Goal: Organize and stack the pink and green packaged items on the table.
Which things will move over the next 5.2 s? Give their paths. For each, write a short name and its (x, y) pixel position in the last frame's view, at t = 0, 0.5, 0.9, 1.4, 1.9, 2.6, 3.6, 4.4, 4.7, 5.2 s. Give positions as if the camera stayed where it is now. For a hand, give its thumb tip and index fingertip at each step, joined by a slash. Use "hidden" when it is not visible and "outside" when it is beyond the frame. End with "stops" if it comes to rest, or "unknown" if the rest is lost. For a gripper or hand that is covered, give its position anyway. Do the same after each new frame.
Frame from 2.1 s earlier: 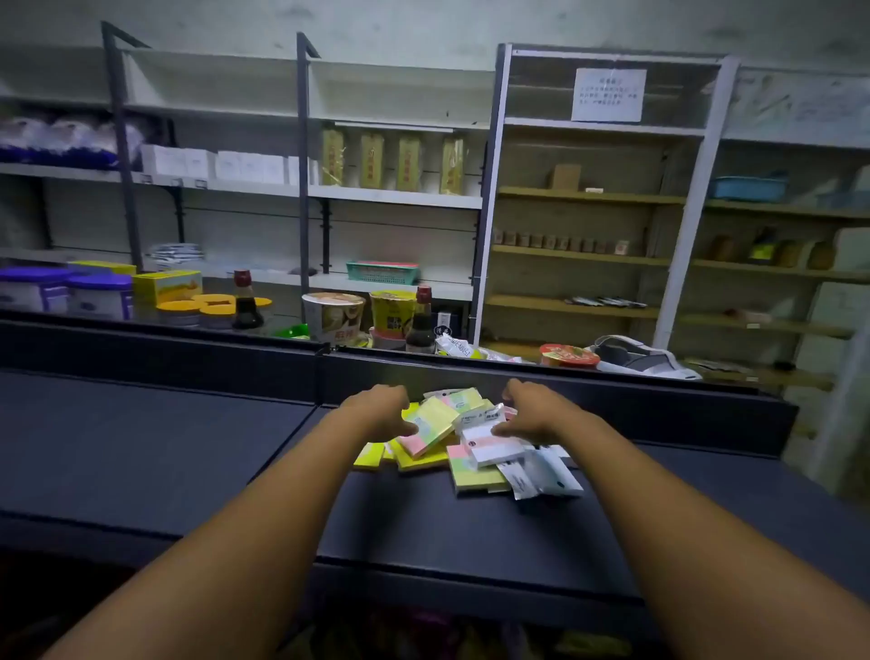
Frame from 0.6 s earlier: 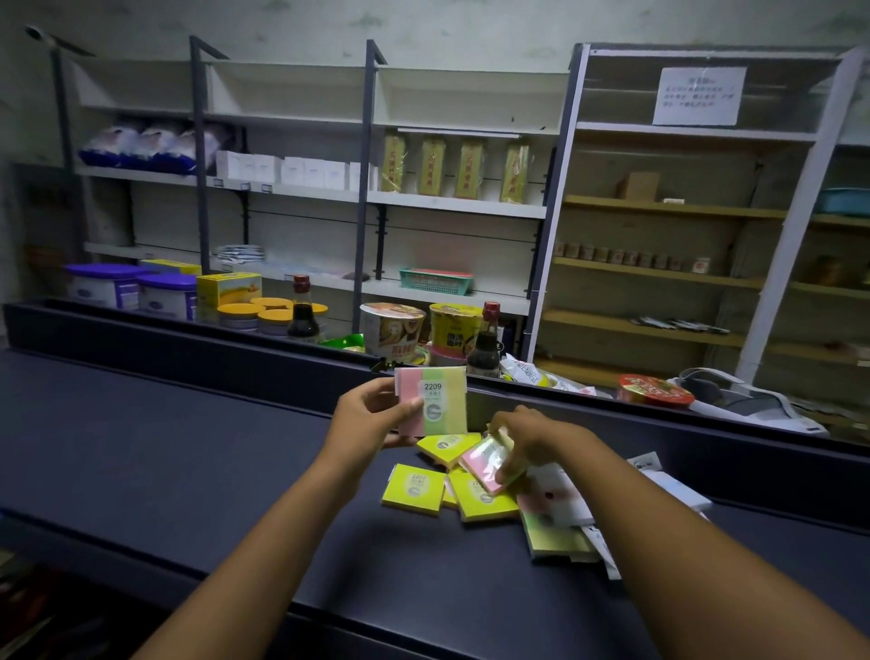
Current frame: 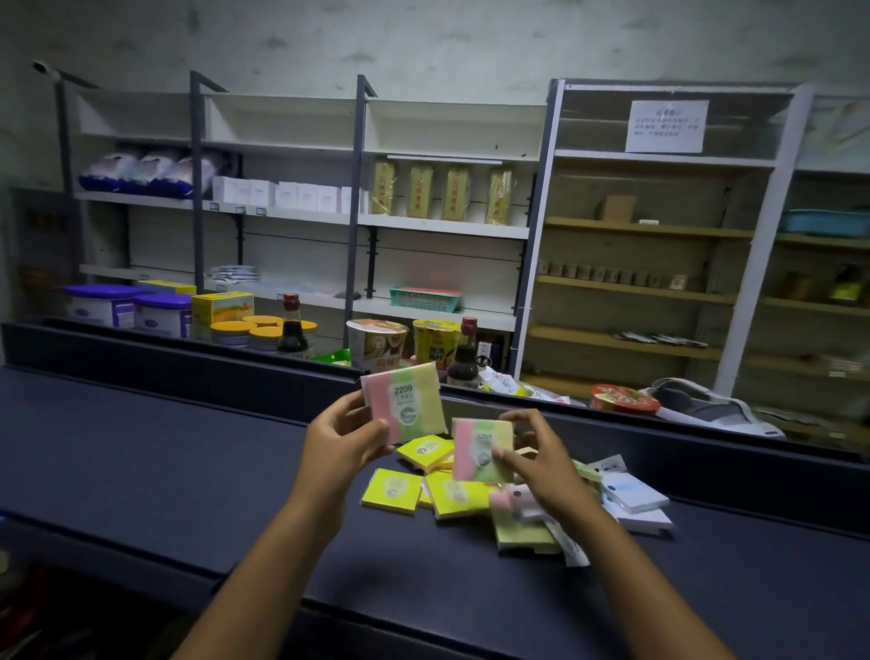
pink and green sticky note pack: (405, 403) (380, 472) (197, 494) outside outside outside (125, 405) (119, 415) stops
pink and green sticky note pack: (483, 450) (517, 486) (392, 496) (17, 490) outside (61, 350) (79, 354) (116, 393) (123, 397) (124, 400)
left hand: (386, 421)/(381, 391) (340, 491)/(318, 448) (141, 522)/(143, 499) outside outside outside (103, 396)/(116, 391) (48, 371)/(63, 370) (40, 368)/(57, 370) (52, 378)/(69, 375)
right hand: (494, 450)/(499, 423) (538, 502)/(555, 442) (423, 515)/(440, 441) (79, 514)/(93, 429) outside (92, 369)/(103, 324) (103, 368)/(115, 332) (128, 398)/(151, 380) (135, 396)/(156, 385) (135, 404)/(159, 393)

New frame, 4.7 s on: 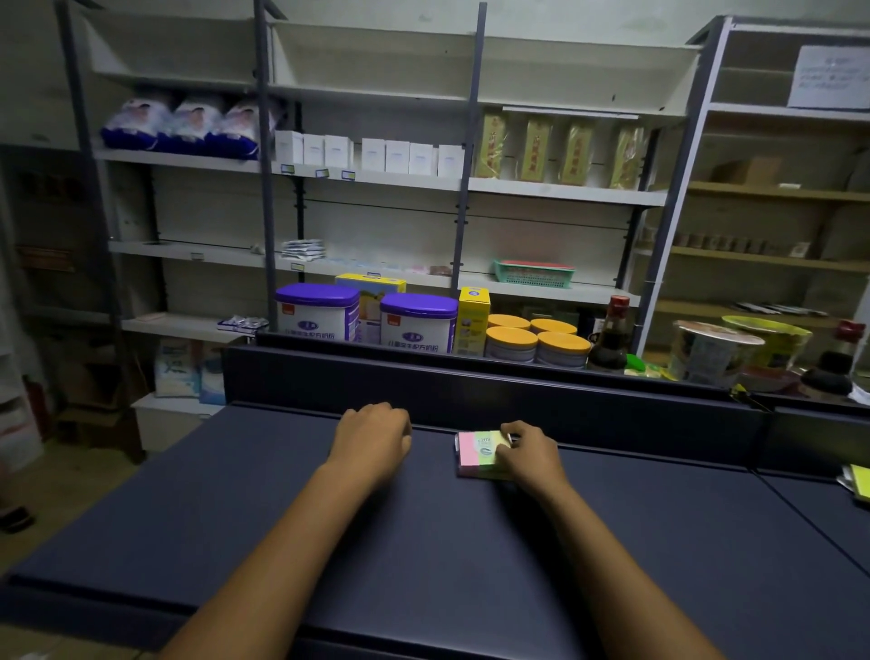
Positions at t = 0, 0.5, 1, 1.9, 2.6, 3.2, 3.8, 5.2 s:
left hand: (405, 424)/(406, 422) (444, 441)/(442, 431) (742, 533)/(713, 502) outside outside outside outside outside
right hand: (504, 447)/(503, 427) (532, 462)/(538, 442) (847, 577)/(846, 530) outside outside outside outside outside

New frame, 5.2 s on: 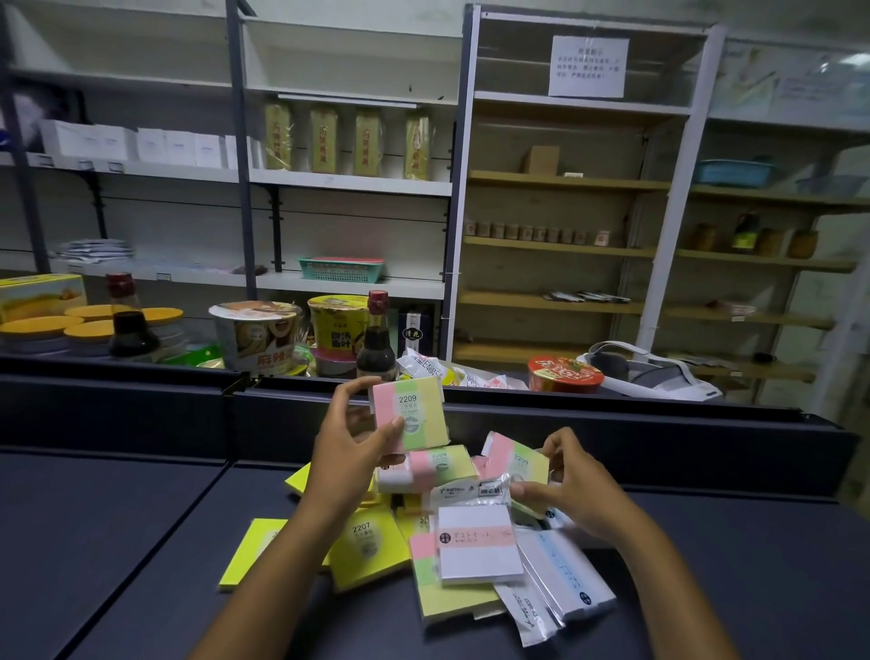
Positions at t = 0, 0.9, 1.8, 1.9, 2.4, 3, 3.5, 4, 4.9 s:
pink and green sticky note pack: (409, 415) (46, 563) hidden hidden outside outside outside outside outside
pink and green sticky note pack: (515, 464) (346, 543) hidden outside outside outside outside outside outside
left hand: (402, 419)/(383, 383) outside unknown
right hand: (506, 489)/(539, 459) (370, 589)/(387, 508) unknown

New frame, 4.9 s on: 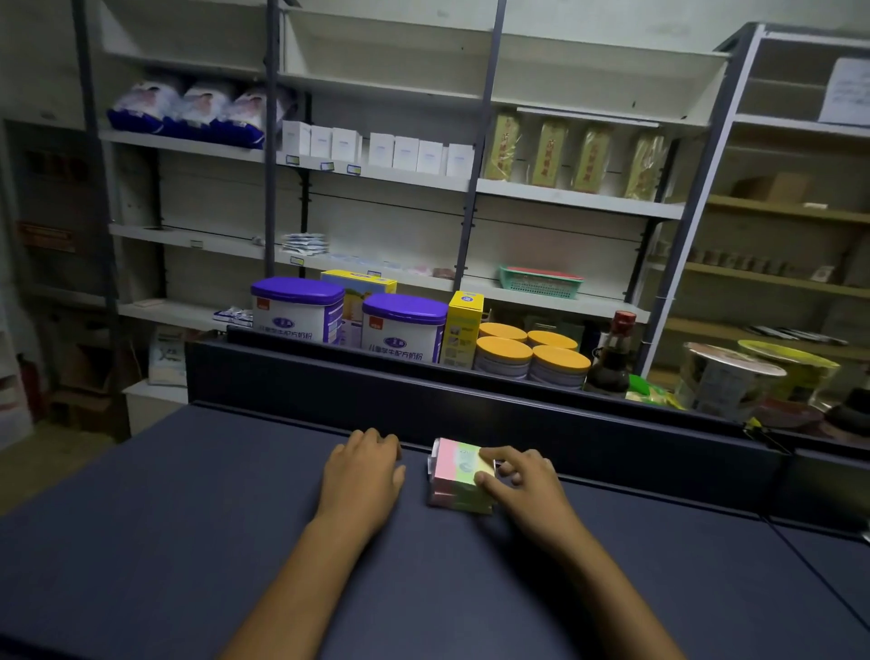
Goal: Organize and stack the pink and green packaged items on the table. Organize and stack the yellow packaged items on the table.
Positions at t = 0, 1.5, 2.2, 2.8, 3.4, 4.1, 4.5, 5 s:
left hand: (404, 452)/(400, 440) outside outside outside outside outside outside outside
right hand: (477, 472)/(477, 452) outside outside outside outside outside outside outside

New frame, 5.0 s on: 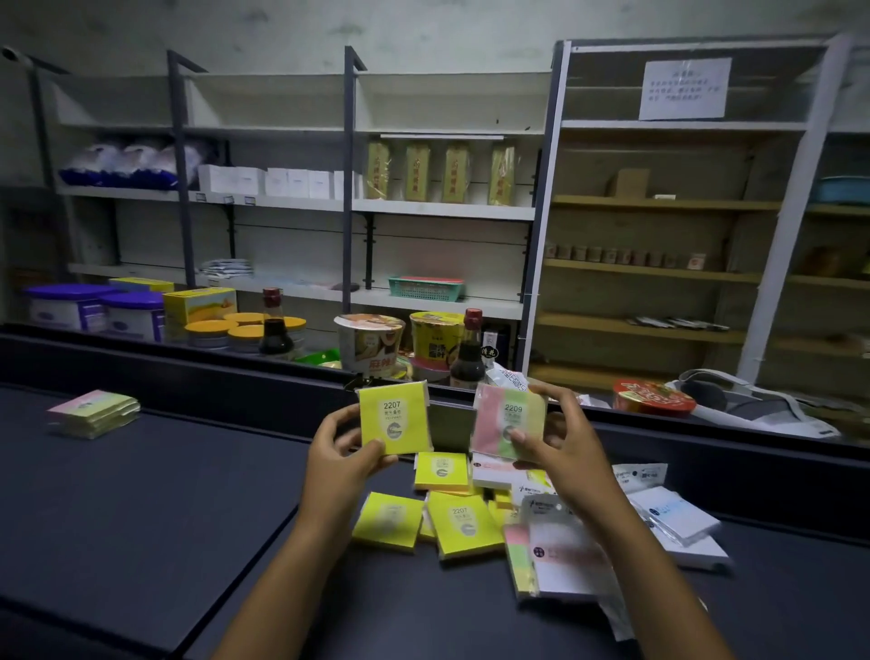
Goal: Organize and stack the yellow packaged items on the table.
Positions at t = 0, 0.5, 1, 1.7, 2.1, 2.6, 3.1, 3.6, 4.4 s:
yellow sticky note pack: (394, 418) (214, 426) outside outside outside outside outside outside (10, 410)
pink and green sticky note pack: (508, 423) (376, 439) (98, 478) (75, 387) (96, 375) (117, 393) (129, 408) (141, 406) (141, 406)
left hand: (381, 440)/(366, 409) (185, 453)/(163, 409) outside outside outside outside outside outside outside/(13, 397)
right hand: (510, 434)/(526, 390) (379, 469)/(391, 392) (54, 531)/(74, 429) (39, 408)/(59, 341) (60, 386)/(82, 336) (74, 393)/(108, 364) (83, 400)/(130, 384) (63, 378)/(94, 352) (52, 376)/(85, 356)

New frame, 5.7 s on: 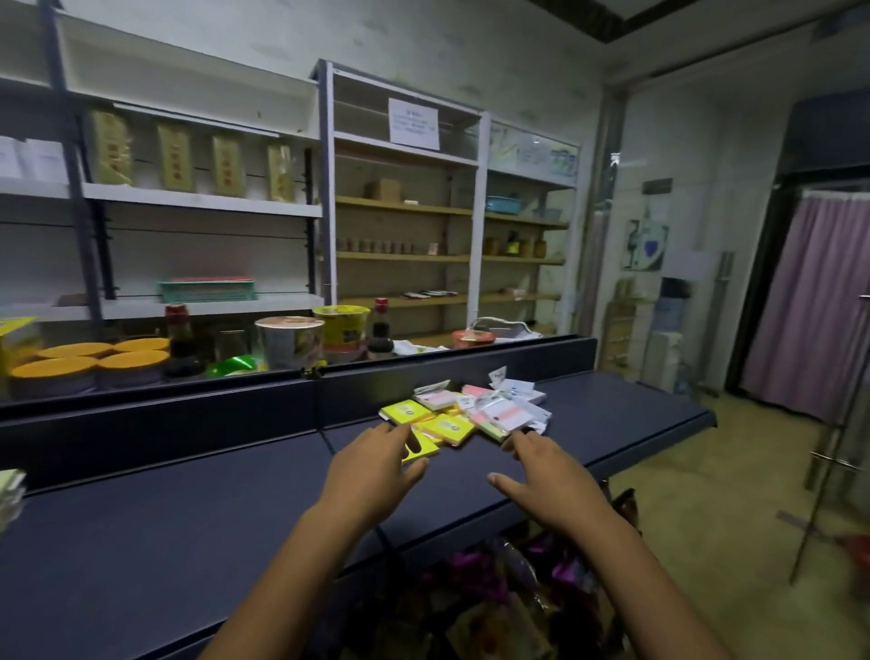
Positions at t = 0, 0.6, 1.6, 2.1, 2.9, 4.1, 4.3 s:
white note pack with pink band: (438, 396) (438, 396) (442, 392) (454, 368) (451, 358) (456, 375) (454, 382)
pink and green sticky note pack: (478, 392) (478, 392) (478, 392) (478, 392) (483, 390) (507, 371) (505, 372)
left hand: (431, 451)/(419, 441) (461, 391)/(451, 388) (450, 396)/(424, 381) (449, 375)/(437, 355) (448, 363)/(430, 350) (458, 393)/(448, 371) (459, 408)/(445, 378)
right hand: (486, 469)/(502, 441) (510, 398)/(517, 384) (491, 375)/(489, 365) (488, 370)/(485, 361) (483, 389)/(495, 394) (516, 385)/(520, 362) (515, 387)/(520, 363)

